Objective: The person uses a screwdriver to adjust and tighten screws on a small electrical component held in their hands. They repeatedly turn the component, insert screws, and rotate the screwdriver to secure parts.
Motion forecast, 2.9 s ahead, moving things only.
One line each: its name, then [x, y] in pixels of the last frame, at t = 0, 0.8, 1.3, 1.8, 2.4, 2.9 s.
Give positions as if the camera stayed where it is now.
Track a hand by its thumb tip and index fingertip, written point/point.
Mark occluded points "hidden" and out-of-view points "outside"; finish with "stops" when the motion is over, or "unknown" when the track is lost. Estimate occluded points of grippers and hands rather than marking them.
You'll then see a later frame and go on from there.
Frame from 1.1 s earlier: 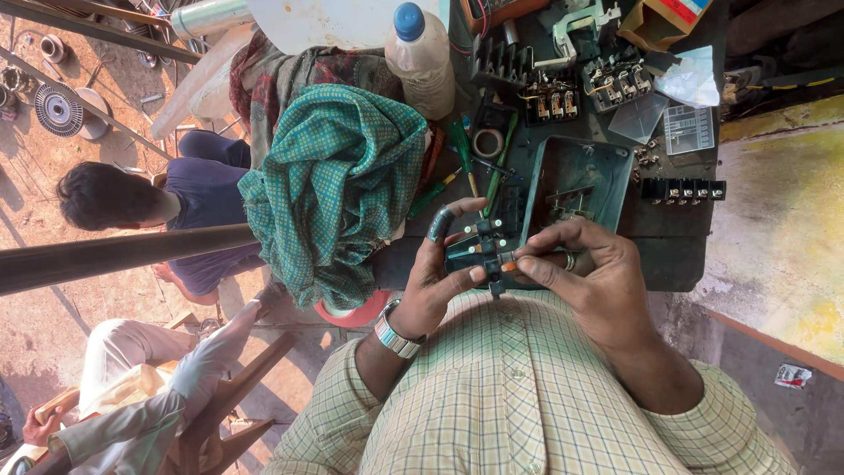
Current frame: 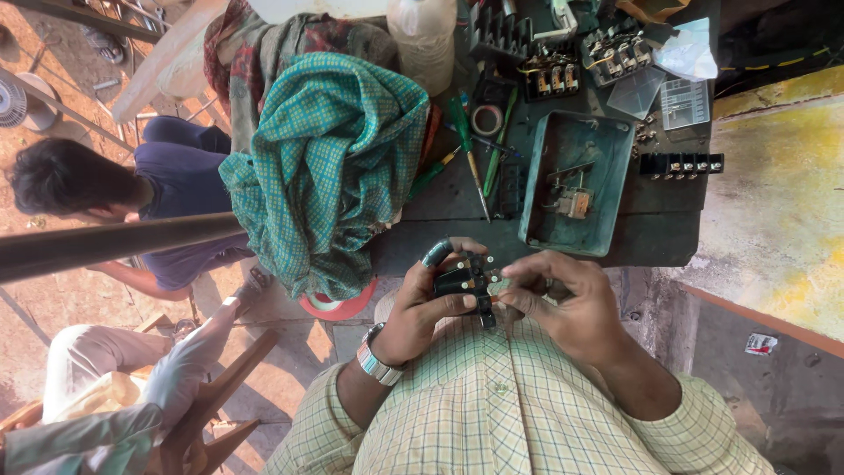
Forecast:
black electrical switch component with pins: [472, 282] [473, 285] [461, 266] [464, 259] [448, 243] [441, 209]
left hand: [473, 303]/[477, 248] [461, 305]/[475, 249] [458, 300]/[461, 228] [463, 294]/[456, 224] [455, 273]/[442, 208] [450, 226]/[443, 211]
right hand: [511, 297]/[511, 285] [497, 291]/[500, 296] [498, 286]/[498, 259] [466, 274]/[483, 236] [549, 188]/[549, 199] [514, 156]/[491, 144]

